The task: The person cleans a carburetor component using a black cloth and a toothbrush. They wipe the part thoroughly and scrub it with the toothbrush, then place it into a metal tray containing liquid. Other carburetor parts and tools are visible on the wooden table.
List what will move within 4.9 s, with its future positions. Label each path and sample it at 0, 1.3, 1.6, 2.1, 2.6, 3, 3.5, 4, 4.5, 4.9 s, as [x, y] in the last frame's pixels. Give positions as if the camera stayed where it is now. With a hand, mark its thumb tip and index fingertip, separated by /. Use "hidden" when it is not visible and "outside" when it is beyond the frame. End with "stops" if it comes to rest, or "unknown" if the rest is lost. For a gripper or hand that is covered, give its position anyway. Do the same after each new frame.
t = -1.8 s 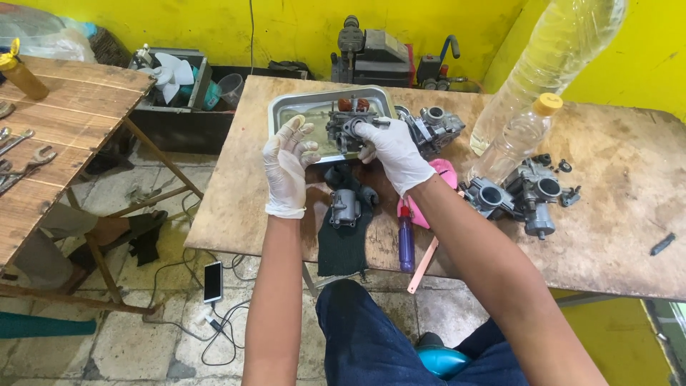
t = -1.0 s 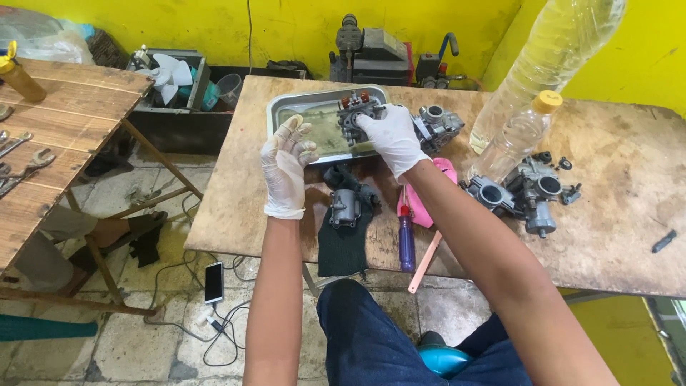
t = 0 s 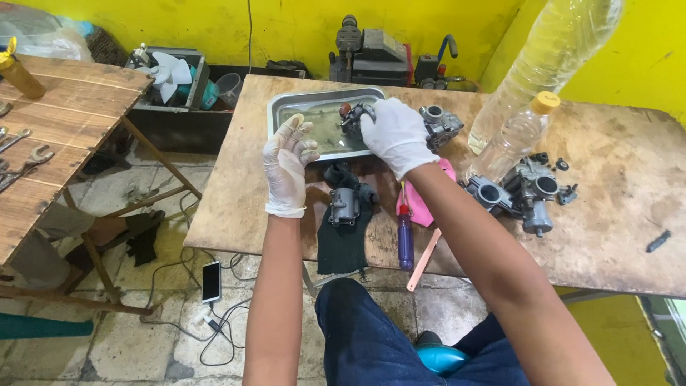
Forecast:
pink toothbrush: [424, 258] [424, 258] [424, 258] [424, 258] [424, 258] [424, 258] [424, 258] [424, 258] [438, 225] [437, 235]
left hand: [275, 135]/[296, 116] [292, 131]/[307, 116] [297, 130]/[309, 116] [302, 131]/[314, 119] [306, 140]/[317, 139] [318, 148]/[325, 163] [339, 149]/[336, 168] [341, 151]/[338, 169] [342, 147]/[337, 167] [330, 148]/[334, 165]
right hand: [364, 117]/[378, 120] [374, 199]/[372, 191] [376, 200]/[372, 192] [375, 202]/[370, 192] [372, 208]/[366, 195] [378, 207]/[368, 196] [380, 208]/[367, 194] [378, 203]/[370, 187] [423, 278]/[407, 253] [433, 278]/[412, 265]

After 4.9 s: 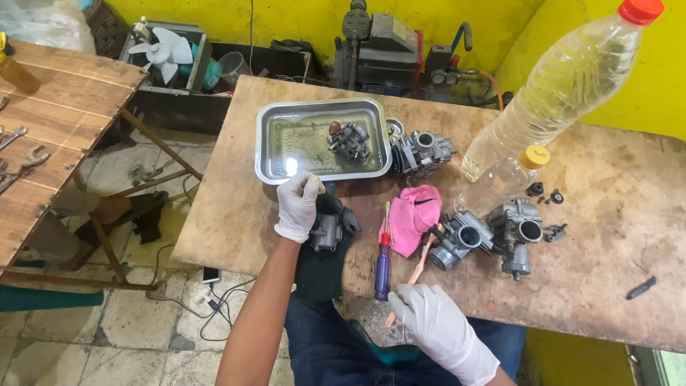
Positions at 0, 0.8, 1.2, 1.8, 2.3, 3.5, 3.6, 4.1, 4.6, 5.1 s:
pink toothbrush: [416, 273] [355, 210] [341, 170] [358, 192] [375, 252] [368, 251] [362, 258] [350, 248] [347, 234] [348, 235]
left hand: [317, 177]/[321, 193] [292, 171]/[302, 183] [285, 178]/[295, 188] [298, 179]/[308, 183] [321, 217]/[322, 192] [341, 254]/[326, 209] stops
right hand: [411, 308]/[391, 295] [359, 228]/[356, 221] [346, 190]/[341, 184] [374, 222]/[364, 196] [396, 284]/[392, 259] [384, 282]/[373, 252] [383, 289]/[372, 257] [369, 282]/[354, 248] [368, 259]/[351, 231] [366, 260]/[355, 248]

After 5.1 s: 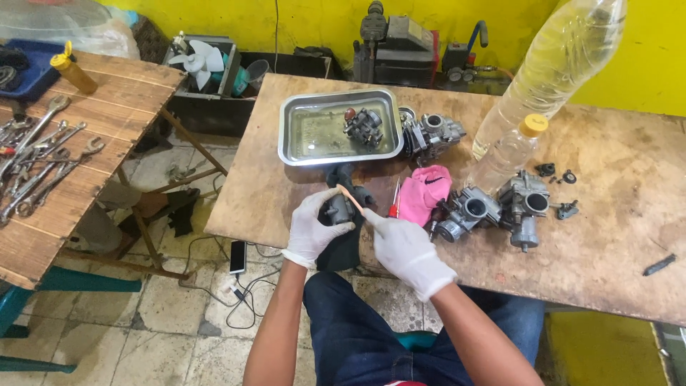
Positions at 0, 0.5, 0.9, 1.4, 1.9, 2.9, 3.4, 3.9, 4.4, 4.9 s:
pink toothbrush: [360, 209] [375, 228] [370, 236] [360, 217] [366, 227] [368, 226] [366, 228] [368, 232] [352, 222] [356, 238]
left hand: [355, 229]/[337, 189] [357, 230]/[343, 189] [354, 226]/[342, 191] [358, 230]/[341, 190] [358, 229]/[341, 190] [352, 229]/[330, 190] [357, 230]/[327, 196] [356, 226]/[321, 198] [349, 224]/[319, 201] [339, 212]/[320, 199]
right hand: [376, 232]/[367, 223] [393, 259]/[379, 235] [391, 270]/[381, 240] [372, 248]/[364, 221] [383, 263]/[369, 232] [384, 260]/[373, 227] [380, 264]/[371, 230] [385, 266]/[373, 232] [372, 257]/[358, 226] [379, 272]/[361, 240]

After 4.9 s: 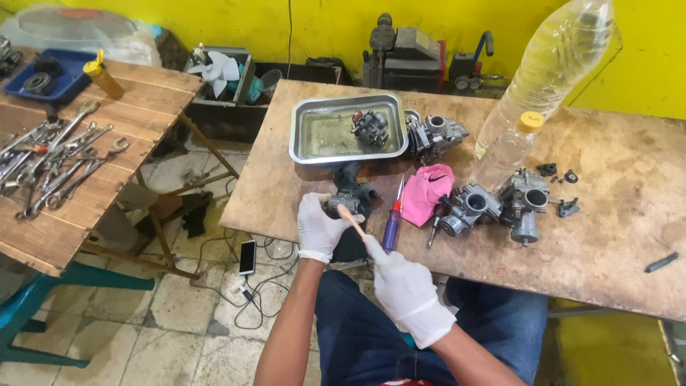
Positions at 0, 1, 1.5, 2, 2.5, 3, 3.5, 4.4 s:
pink toothbrush: [360, 232] [361, 224] [379, 241] [369, 217] [377, 234] [371, 216] [379, 218] [384, 222]
left hand: [345, 207]/[327, 195] [361, 218]/[330, 199] [349, 219]/[340, 195] [354, 222]/[331, 203] [356, 222]/[332, 206] [346, 222]/[332, 212] [345, 227]/[342, 183] [357, 243]/[350, 186]
right hand: [382, 265]/[365, 233] [381, 261]/[368, 230] [396, 279]/[388, 249] [380, 248]/[372, 223] [392, 268]/[383, 238] [381, 246]/[375, 220] [392, 249]/[385, 223] [395, 253]/[389, 225]

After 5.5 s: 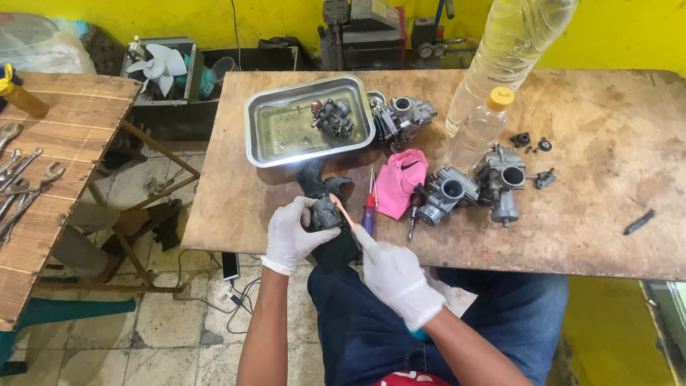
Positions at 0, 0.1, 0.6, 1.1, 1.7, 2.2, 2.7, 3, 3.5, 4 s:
pink toothbrush: [349, 221] [344, 217] [359, 239] [348, 220] [357, 238] [361, 241] [353, 232] [356, 231] [336, 219] [338, 243]
right hand: [371, 254]/[357, 225] [366, 250]/[351, 221] [380, 276]/[371, 244] [369, 258]/[358, 227] [384, 275]/[370, 245] [381, 277]/[372, 246] [372, 271]/[364, 238] [380, 268]/[368, 238] [359, 255]/[343, 225] [366, 274]/[345, 245]

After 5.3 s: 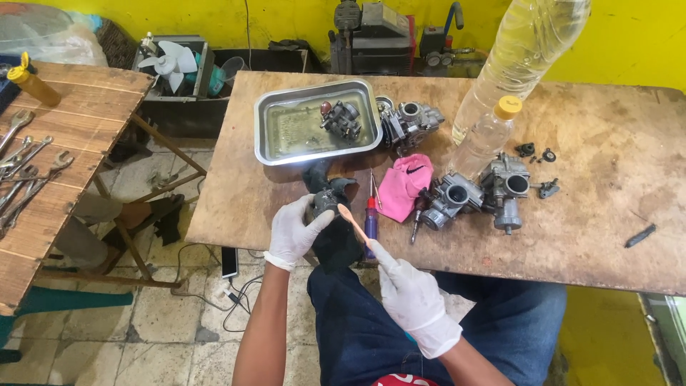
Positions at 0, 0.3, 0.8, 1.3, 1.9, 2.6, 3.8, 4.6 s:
pink toothbrush: [362, 234] [354, 235] [368, 224] [364, 234] [363, 234] [371, 209] [335, 161] [327, 158]
grey metal carburetor float bowl: [324, 205] [325, 202] [328, 192] stops
left hand: [332, 210]/[325, 208] [327, 206]/[326, 204] [314, 191]/[312, 214] [307, 178]/[311, 221] [298, 178]/[310, 220] [298, 184]/[306, 202] [303, 179]/[311, 212] [306, 180]/[312, 211]
right hand: [383, 269]/[374, 241] [377, 272]/[367, 244] [387, 260]/[381, 232] [388, 264]/[377, 238] [387, 266]/[375, 240] [391, 245]/[383, 224] [373, 185]/[378, 188] [362, 182]/[367, 182]

